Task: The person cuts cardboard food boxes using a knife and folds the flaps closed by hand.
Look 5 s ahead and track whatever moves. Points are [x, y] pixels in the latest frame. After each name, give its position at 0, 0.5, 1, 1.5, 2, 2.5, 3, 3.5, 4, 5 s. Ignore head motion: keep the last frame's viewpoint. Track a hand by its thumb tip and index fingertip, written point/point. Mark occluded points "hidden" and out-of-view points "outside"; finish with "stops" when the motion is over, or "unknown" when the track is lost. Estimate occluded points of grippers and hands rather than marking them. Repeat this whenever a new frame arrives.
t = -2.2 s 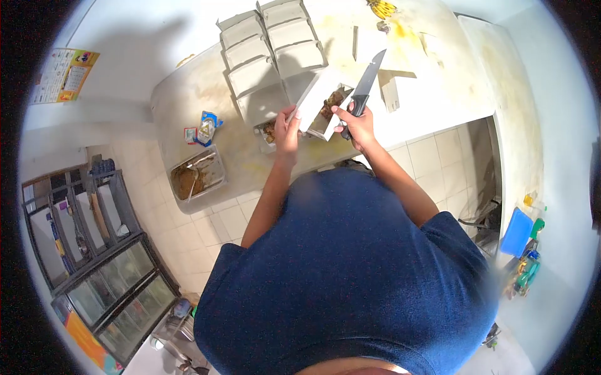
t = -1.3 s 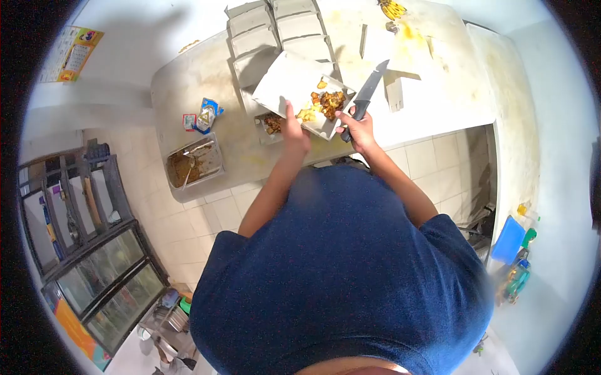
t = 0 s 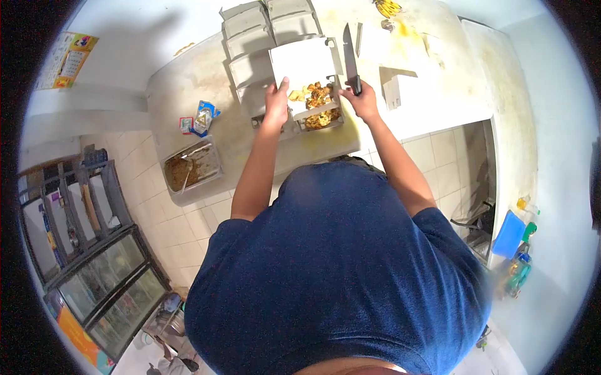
black-handled kitchen knife: [352, 67] [342, 102] [338, 108] [335, 105] [353, 100] [346, 102] [354, 101] stops
left hand: [286, 78]/[289, 78] [283, 84]/[284, 86] [284, 84]/[288, 85] [290, 81]/[291, 79] [287, 88]/[290, 84] [287, 87]/[290, 84] [289, 85]/[292, 82] [289, 85]/[292, 81] [289, 85]/[289, 77] [287, 91]/[281, 79]
right hand: [341, 92]/[350, 91] [359, 119]/[366, 117] [356, 120]/[363, 119] [347, 114]/[354, 112] [367, 116]/[373, 117] [359, 115]/[365, 114] [368, 117]/[376, 118] [361, 115]/[370, 118] [368, 120]/[376, 123] [366, 120]/[365, 110]

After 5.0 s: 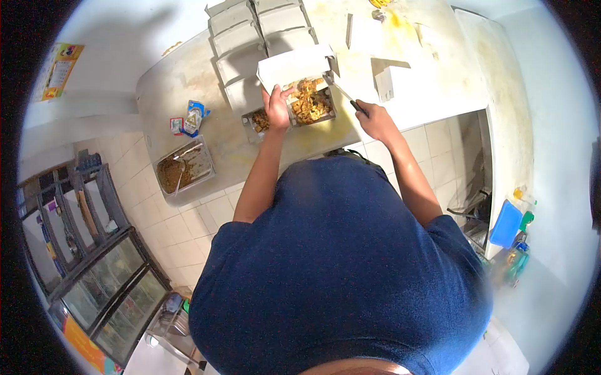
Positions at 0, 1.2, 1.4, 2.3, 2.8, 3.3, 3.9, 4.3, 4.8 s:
white cardboard food box: [297, 72] [300, 73] [296, 69] [305, 66] [313, 71] [312, 71] [311, 71] [312, 75] [304, 67]
left hand: [276, 87]/[270, 75] [278, 79]/[275, 70] [275, 78]/[272, 69] [284, 78]/[280, 68] [289, 79]/[286, 68] unknown
right hand: [358, 114]/[357, 103] [356, 115]/[348, 103] [365, 116]/[356, 103] [364, 110]/[355, 99] [355, 108]/[348, 98] [362, 105]/[353, 97] [370, 111]/[363, 102] [361, 117]/[356, 109] [357, 111]/[352, 103]

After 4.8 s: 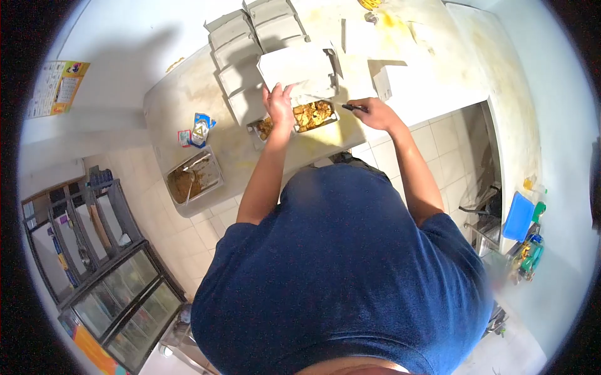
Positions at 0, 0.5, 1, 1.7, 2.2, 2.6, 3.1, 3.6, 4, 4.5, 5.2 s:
black-handled kitchen knife: [338, 105] [330, 103] [349, 86] [349, 89] [369, 102] [382, 121] [371, 116] [376, 112] [391, 97] [375, 86] [367, 53]
white cardboard food box: [300, 73] [294, 73] [293, 73] [307, 93] [344, 108] [361, 133] [350, 122] [351, 122] [355, 119] [342, 93] [358, 34]
left hand: [278, 85]/[274, 77] [275, 86]/[274, 84] [273, 91]/[271, 88] [289, 109]/[285, 103] [312, 138]/[311, 116] [329, 157]/[333, 135] [342, 150]/[329, 116] [350, 152]/[343, 119] [354, 144]/[341, 113] [311, 110]/[308, 108] [285, 74]/[283, 62]
right hand: [355, 112]/[349, 104] [348, 115]/[343, 104] [343, 110]/[349, 117] [327, 116]/[342, 116] [354, 119]/[360, 122] [371, 128]/[369, 135] [354, 134]/[358, 138] [363, 133]/[366, 132] [366, 116]/[379, 119] [352, 105]/[363, 107] [349, 68]/[356, 73]

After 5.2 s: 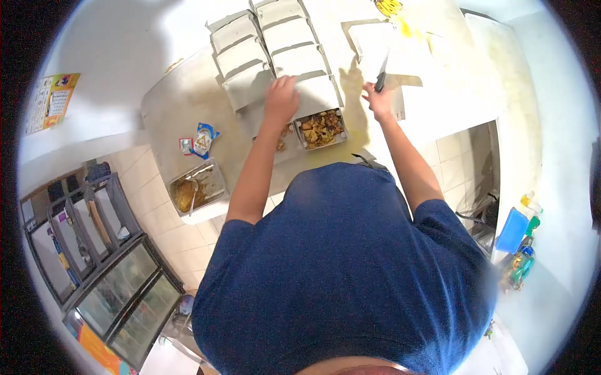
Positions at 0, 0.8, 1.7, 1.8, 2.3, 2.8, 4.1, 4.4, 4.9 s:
black-handled kitchen knife: [383, 69] [372, 105] [376, 126] [377, 123] [373, 115] [377, 124] [369, 128] stops
white cardboard food box: [317, 114] [337, 125] [345, 142] [345, 141] [342, 137] [342, 142] [338, 140] stops
left hand: [296, 90]/[294, 77] [325, 129]/[328, 116] [321, 152]/[335, 136] [323, 148]/[328, 127] [316, 137]/[317, 125] [325, 152]/[321, 135] [326, 150]/[319, 153] [322, 151]/[315, 153] [321, 149]/[315, 151]
right hand: [364, 84]/[369, 89] [358, 133]/[364, 118] [370, 151]/[374, 140] [369, 146]/[375, 137] [372, 132]/[374, 128] [367, 148]/[371, 145] [358, 151]/[366, 152] stops

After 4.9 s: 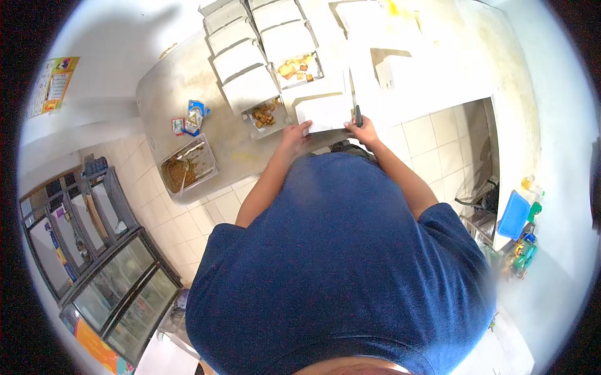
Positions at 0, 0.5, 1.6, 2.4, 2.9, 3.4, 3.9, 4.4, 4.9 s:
black-handled kitchen knife: [355, 100] [354, 102] [293, 101] [316, 107] [343, 99] [374, 93] [419, 91] [445, 74] [447, 80]
white cardboard food box: [324, 113] [324, 114] [240, 154] [221, 148] [214, 150] stops
white cardboard food box: [293, 57] [293, 57] [293, 57] [293, 57] [293, 57] [295, 55] [332, 77] [298, 85] [298, 85]
left hand: [310, 121]/[305, 125] [312, 125]/[303, 128] [237, 170]/[241, 163] [221, 159]/[226, 153] [232, 161]/[236, 164] [302, 90]/[302, 87] [328, 117]/[324, 118] [395, 75]/[381, 58] [382, 80]/[362, 61]
right hand: [346, 125]/[354, 124] [345, 125]/[355, 124] [296, 132]/[300, 128] [313, 134]/[319, 134] [338, 120]/[343, 126] [369, 110]/[376, 119] [404, 108]/[409, 113] [427, 85]/[434, 92] [422, 88]/[433, 97]

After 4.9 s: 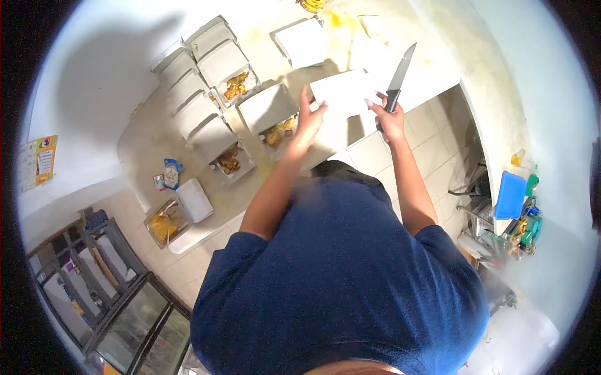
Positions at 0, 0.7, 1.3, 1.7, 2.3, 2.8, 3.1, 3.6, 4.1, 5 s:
black-handled kitchen knife: [395, 86] [301, 119] [301, 134] [304, 128] [307, 128] [307, 118] [303, 130] [305, 121] [308, 115] [307, 123]
white cardboard food box: [342, 96] [267, 136] [266, 146] [258, 141] [253, 128] [248, 117] [245, 108] [260, 106] [269, 98] [267, 96]
left hand: [327, 105]/[305, 90] [267, 162]/[234, 144] [237, 163]/[238, 151] [215, 160]/[235, 150] [212, 159]/[234, 150] [234, 136]/[244, 133] [231, 124]/[233, 120] [241, 117]/[243, 115] [251, 110]/[253, 104] [250, 113]/[252, 111]
right hand: [370, 104]/[384, 109] [280, 152]/[296, 144] [285, 157]/[295, 152] [286, 155]/[298, 154] [289, 146]/[300, 147] [299, 143]/[311, 146] [306, 143]/[320, 148] [315, 130]/[325, 128] [320, 122]/[329, 120] [323, 131]/[331, 128]

